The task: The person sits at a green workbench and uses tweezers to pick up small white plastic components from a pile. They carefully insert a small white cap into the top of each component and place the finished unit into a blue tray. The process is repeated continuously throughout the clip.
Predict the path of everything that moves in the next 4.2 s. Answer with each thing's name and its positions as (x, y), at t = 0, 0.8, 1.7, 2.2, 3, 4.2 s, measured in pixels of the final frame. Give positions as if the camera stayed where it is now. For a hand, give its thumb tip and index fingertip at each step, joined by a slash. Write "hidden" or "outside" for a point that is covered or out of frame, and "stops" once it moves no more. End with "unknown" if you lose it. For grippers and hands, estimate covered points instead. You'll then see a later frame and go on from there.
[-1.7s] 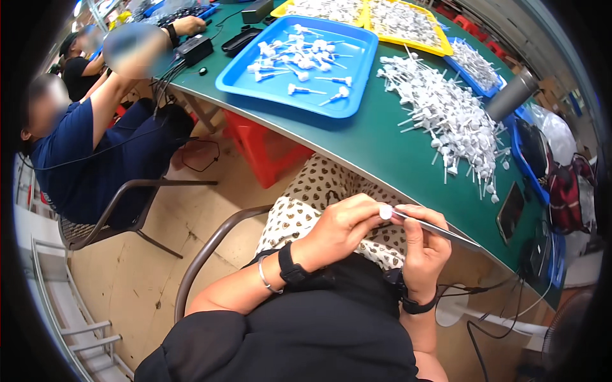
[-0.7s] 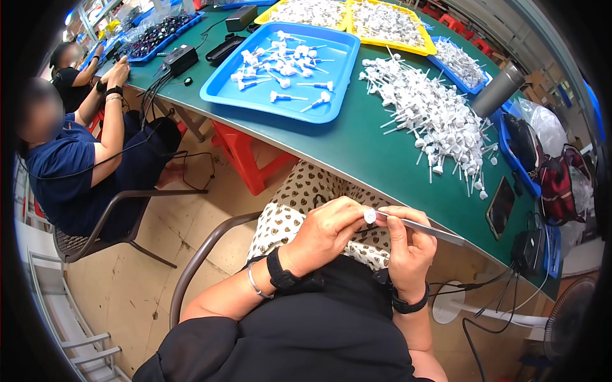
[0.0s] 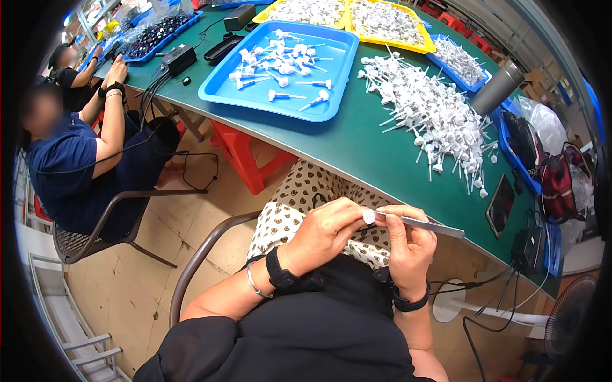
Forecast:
metal tweezers: (421, 224) (417, 226) (419, 226) (416, 229) (407, 234) (414, 227)
right hand: (390, 216)/(387, 211) (385, 219)/(385, 214) (383, 218)/(384, 212) (380, 220)/(382, 214) (376, 222)/(378, 217) (379, 218)/(380, 211)

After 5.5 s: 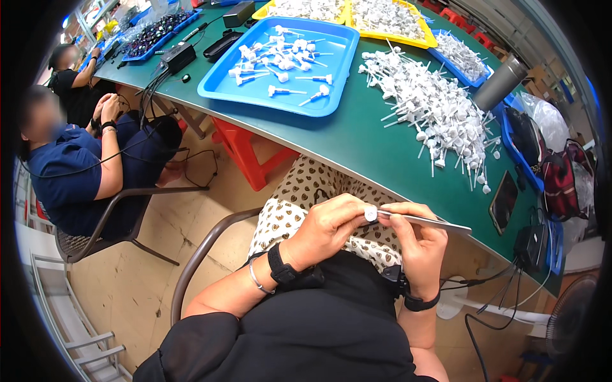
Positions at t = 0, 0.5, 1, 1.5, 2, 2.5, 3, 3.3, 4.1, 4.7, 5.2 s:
metal tweezers: (425, 221) (461, 218) (470, 220) (453, 217) (425, 227) (424, 226) (424, 225) (426, 226) (422, 230) (424, 222) (418, 231)
white plastic stemmed component: hidden hidden hidden (382, 179) (371, 204) (372, 210) stops
left hand: (362, 219)/(372, 208) (289, 67)/(283, 48) (399, 115)/(390, 108) (385, 182)/(390, 174) (370, 208)/(373, 201) (367, 211)/(372, 203) (366, 213)/(372, 205) (367, 214)/(373, 206) (367, 214)/(371, 207) stops
right hand: (392, 215)/(390, 208) (438, 208)/(438, 194) (446, 208)/(449, 195) (429, 209)/(429, 192) (391, 218)/(393, 208) (393, 214)/(391, 207) (392, 215)/(389, 209) (392, 216)/(392, 209) (387, 216)/(389, 212) (389, 215)/(388, 209) (382, 216)/(385, 210)

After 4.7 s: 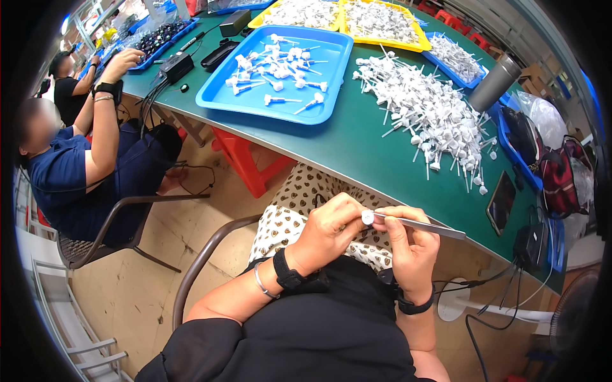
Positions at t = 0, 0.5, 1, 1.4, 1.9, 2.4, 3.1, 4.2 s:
metal tweezers: (420, 225) (414, 234) (411, 237) (415, 231) stops

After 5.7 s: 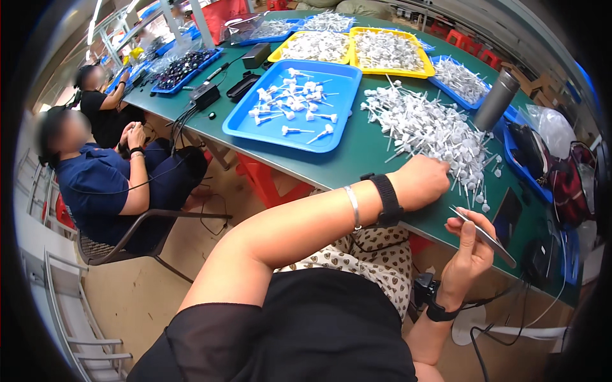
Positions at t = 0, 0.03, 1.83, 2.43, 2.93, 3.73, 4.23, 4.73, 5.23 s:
metal tweezers: (484, 236) (484, 235) (421, 236) (411, 245) (412, 244) (415, 241) (417, 240) (421, 238) (416, 240)
left hand: (432, 189)/(430, 188) (432, 189)/(430, 188) (374, 237)/(381, 231) (374, 239)/(383, 231) (374, 240)/(382, 235) (375, 241)/(379, 238) stops
right hand: (468, 222)/(468, 212) (468, 222)/(468, 212) (395, 233)/(397, 221) (378, 238)/(381, 230) (380, 236)/(382, 230) (382, 234)/(383, 230) (385, 234)/(385, 231) (389, 235)/(388, 228) (383, 235)/(383, 229)

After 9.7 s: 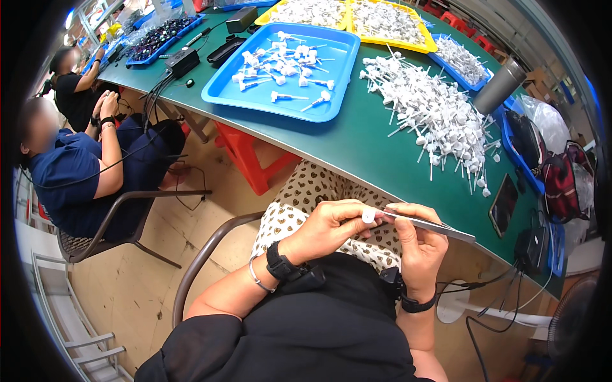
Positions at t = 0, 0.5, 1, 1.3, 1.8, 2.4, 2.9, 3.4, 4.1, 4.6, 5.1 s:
metal tweezers: (427, 224) (430, 224) (467, 220) (475, 223) (464, 220) (430, 224) (425, 229) (428, 226) (428, 223) (425, 227) (427, 221)
white plastic stemmed component: (368, 216) (366, 214) hidden hidden hidden (277, 80) stops
white plastic stemmed component: hidden hidden hidden hidden (385, 133) (378, 208) (377, 213) (376, 213) (378, 219) (376, 213) (376, 213)
left hand: (372, 219)/(379, 217) (369, 215)/(379, 210) (322, 79)/(320, 52) (400, 134)/(390, 127) (385, 144)/(382, 143) (373, 213)/(378, 204) (370, 215)/(376, 206) stops
right hand: (396, 219)/(397, 208) (401, 216)/(404, 204) (447, 210)/(448, 198) (455, 210)/(456, 199) (441, 208)/(443, 198) (402, 217)/(403, 205) (392, 215)/(393, 209) stops

